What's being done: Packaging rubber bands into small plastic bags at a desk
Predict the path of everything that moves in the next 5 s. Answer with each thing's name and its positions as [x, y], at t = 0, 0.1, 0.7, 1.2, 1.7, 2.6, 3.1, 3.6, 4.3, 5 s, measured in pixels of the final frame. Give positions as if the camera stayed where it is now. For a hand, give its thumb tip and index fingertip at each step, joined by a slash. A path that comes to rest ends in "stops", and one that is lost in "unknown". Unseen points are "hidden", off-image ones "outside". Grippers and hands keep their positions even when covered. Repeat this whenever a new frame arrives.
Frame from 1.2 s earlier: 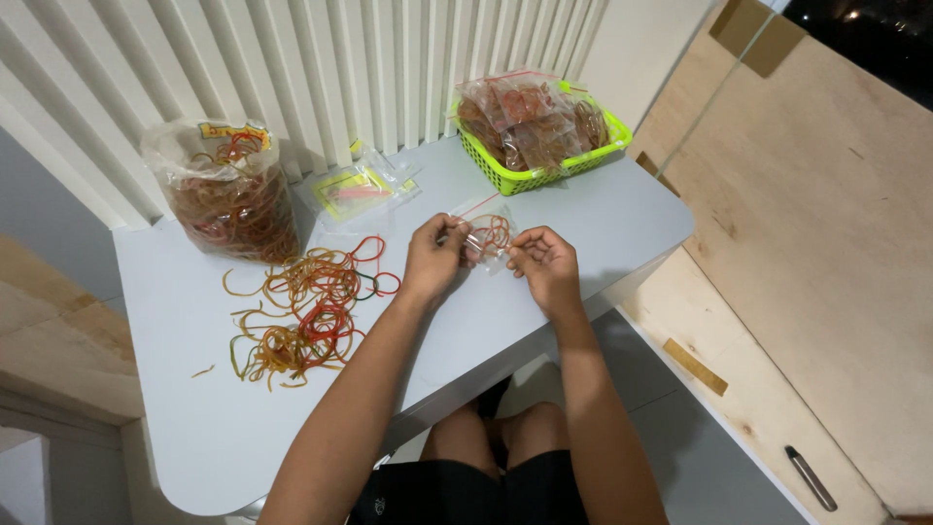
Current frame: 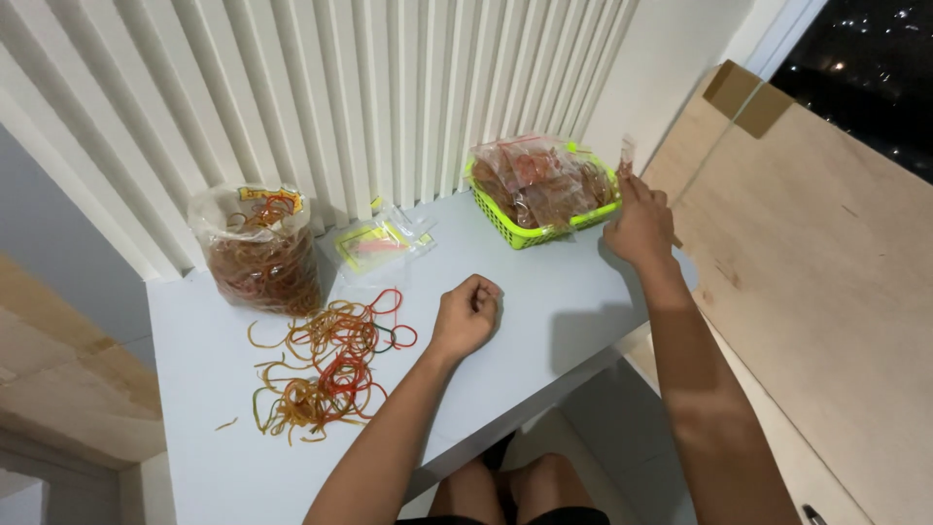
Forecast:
small zip bag filled with rubber bands: [625, 160] [614, 178] [599, 175] stops
empty small clear zip bag: [380, 276] [380, 276] [380, 276] [380, 276] [380, 276] [380, 276] [384, 276] [415, 242] [497, 273] [502, 276]
left hand: [489, 299]/[496, 296] [489, 300]/[497, 296] [498, 304]/[504, 302] [505, 330]/[500, 322] [494, 339]/[492, 328] [412, 446]/[415, 424] [508, 328]/[506, 311] [506, 323]/[505, 314] [501, 292]/[493, 293] [488, 286]/[489, 291]
right hand: [611, 225]/[620, 185] [598, 245]/[608, 191] [565, 229]/[565, 197] [419, 304]/[410, 296] [397, 300]/[406, 292] [398, 292]/[411, 271] [402, 293]/[409, 286] [430, 245]/[438, 238] [499, 295]/[498, 286] [499, 293]/[505, 290]

